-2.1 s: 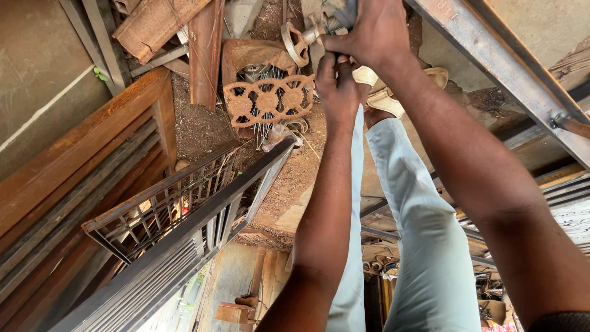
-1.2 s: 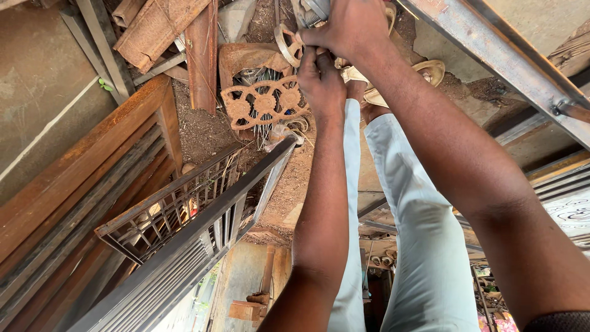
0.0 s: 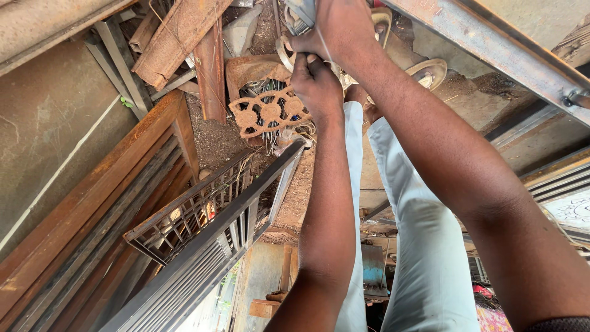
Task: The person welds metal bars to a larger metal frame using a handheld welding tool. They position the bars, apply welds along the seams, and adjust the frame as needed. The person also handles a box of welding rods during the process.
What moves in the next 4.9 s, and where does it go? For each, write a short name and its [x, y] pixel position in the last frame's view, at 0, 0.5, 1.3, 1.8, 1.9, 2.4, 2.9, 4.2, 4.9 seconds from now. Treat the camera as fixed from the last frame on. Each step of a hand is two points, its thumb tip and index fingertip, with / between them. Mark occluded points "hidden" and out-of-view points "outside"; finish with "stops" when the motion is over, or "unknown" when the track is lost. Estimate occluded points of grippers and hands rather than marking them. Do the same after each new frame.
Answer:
welding electrode holder with cable: [301, 13] [300, 14] [309, 6] [316, 7] [319, 8] [313, 4] [304, 3] [305, 2] [359, 8]
left hand: [312, 54]/[321, 47] [315, 55]/[322, 55] [322, 52]/[332, 51] [324, 56]/[333, 53] [328, 56]/[335, 55] [328, 57]/[330, 52] [319, 50]/[324, 46] [325, 48]/[333, 44] [345, 48]/[334, 35]
right hand: [298, 42]/[321, 11] [299, 40]/[319, 10] [308, 39]/[330, 0] [313, 42]/outside [316, 44]/[334, 1] [309, 42]/outside [304, 46]/outside [302, 41]/outside [336, 30]/[347, 2]

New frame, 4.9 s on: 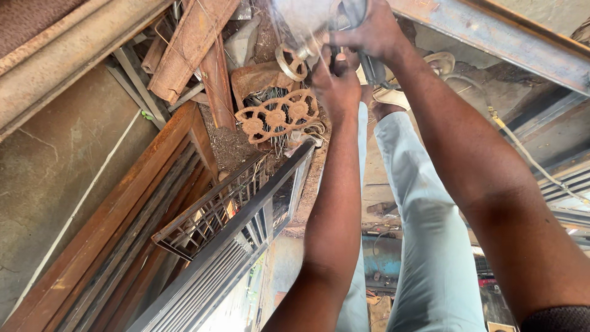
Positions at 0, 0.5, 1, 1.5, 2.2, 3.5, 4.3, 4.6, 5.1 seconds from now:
welding electrode holder with cable: [350, 17] [348, 18] [348, 18] [349, 17] [347, 35] [292, 28] [306, 11] stops
thin welding rod: [320, 53] [321, 61] [322, 60] [325, 59] hidden [287, 51] [314, 47] [311, 44] [316, 55]
left hand: [339, 56]/[328, 45] [340, 56]/[325, 41] [338, 51]/[326, 39] [339, 52]/[327, 33] [332, 76]/[330, 60] [299, 71]/[290, 50] [306, 58]/[297, 43] [309, 57]/[302, 45] [314, 52]/[305, 39]
right hand: [328, 40]/[338, 11] [326, 42]/[335, 14] [329, 38]/[333, 17] [329, 35]/[333, 19] [319, 57]/[351, 14] [286, 41]/[292, 13] [304, 33]/[308, 1] [300, 37]/outside [306, 33]/outside

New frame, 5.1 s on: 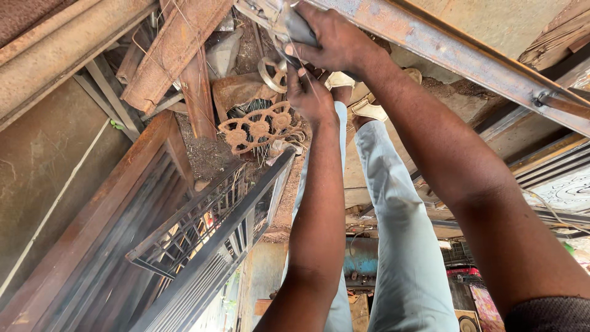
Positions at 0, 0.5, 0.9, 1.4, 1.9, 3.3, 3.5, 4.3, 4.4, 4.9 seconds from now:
welding electrode holder with cable: [297, 28] [297, 27] [288, 29] [272, 82] [442, 154] hidden [278, 130] [267, 36] [266, 33] [256, 21]
thin welding rod: [304, 70] [303, 79] [297, 69] hidden hidden hidden hidden [261, 52] [257, 48] [247, 42]
left hand: [303, 67]/[294, 54] [304, 67]/[293, 53] [298, 66]/[295, 56] [295, 96]/[290, 85] [383, 155]/[386, 141] [316, 186]/[310, 164] [273, 165]/[271, 142] [270, 66]/[269, 51] [265, 61]/[267, 47] [251, 49]/[255, 44]
right hand: [296, 50]/[299, 14] [294, 51]/[294, 12] [291, 51]/[295, 13] [287, 107]/[283, 60] [435, 174]/[457, 149] unknown

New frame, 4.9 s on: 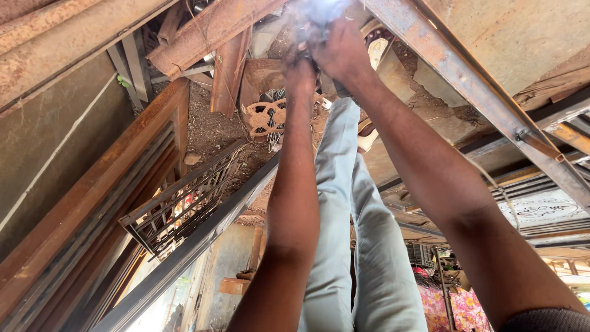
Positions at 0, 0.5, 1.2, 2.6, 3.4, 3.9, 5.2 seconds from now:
welding electrode holder with cable: [323, 18] [316, 7] [327, 1] [333, 14] [332, 19] [322, 15] [336, 28]
thin welding rod: [303, 34] [295, 26] [305, 21] hidden hidden [308, 36] hidden
left hand: [305, 41]/[307, 36] [300, 35]/[310, 29] [307, 36]/[319, 38] [311, 42]/[321, 53] [318, 48]/[317, 36] [314, 50]/[320, 46] [314, 53]/[322, 58]
right hand: [309, 36]/[320, 20] [313, 26]/[327, 13] [320, 15]/[332, 11] [318, 25]/[326, 22] [326, 38]/[342, 24] [323, 39]/[340, 13] [330, 43]/[331, 41]

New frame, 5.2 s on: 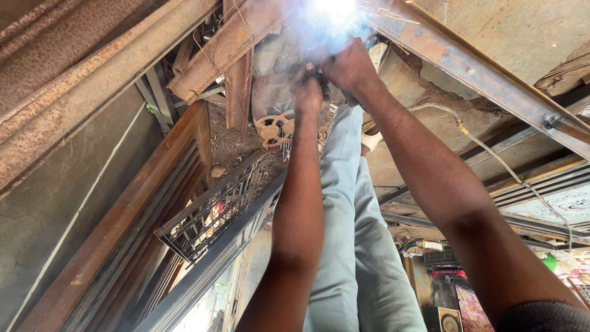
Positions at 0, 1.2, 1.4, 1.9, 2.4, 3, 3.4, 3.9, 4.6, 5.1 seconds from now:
left hand: [312, 65]/[320, 68] [317, 63]/[324, 62] [318, 66]/[322, 62] [319, 64]/[318, 57] [317, 61]/[311, 57] [320, 56]/[325, 53] [318, 55]/[321, 55] [315, 54]/[313, 46] [315, 48]/[321, 46] [317, 47]/[319, 48]
right hand: [321, 56]/[323, 53] [320, 52]/[331, 38] [326, 54]/[336, 44] [325, 60]/[326, 49] [330, 59]/[339, 49] [332, 54]/[347, 52] [328, 56]/[335, 52] [326, 53]/[334, 40] [325, 50]/[348, 26] [324, 48]/[342, 43]

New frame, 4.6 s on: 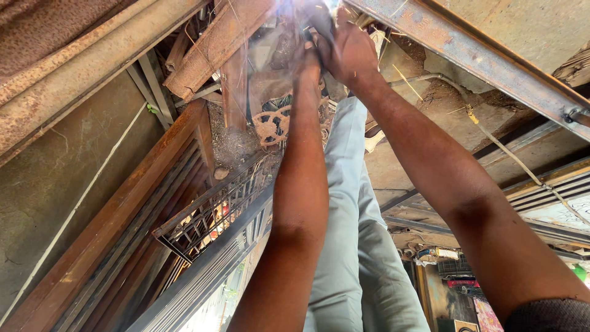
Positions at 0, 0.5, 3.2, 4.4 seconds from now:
welding electrode holder with cable: [323, 20] [323, 21] [425, 53] [353, 10]
left hand: [309, 39]/[317, 37] [310, 37]/[313, 39] [315, 142]/[313, 133] [349, 55]/[343, 46]
right hand: [316, 37]/[340, 11] [317, 36]/[337, 32] [400, 16]/[403, 9] [334, 22]/outside

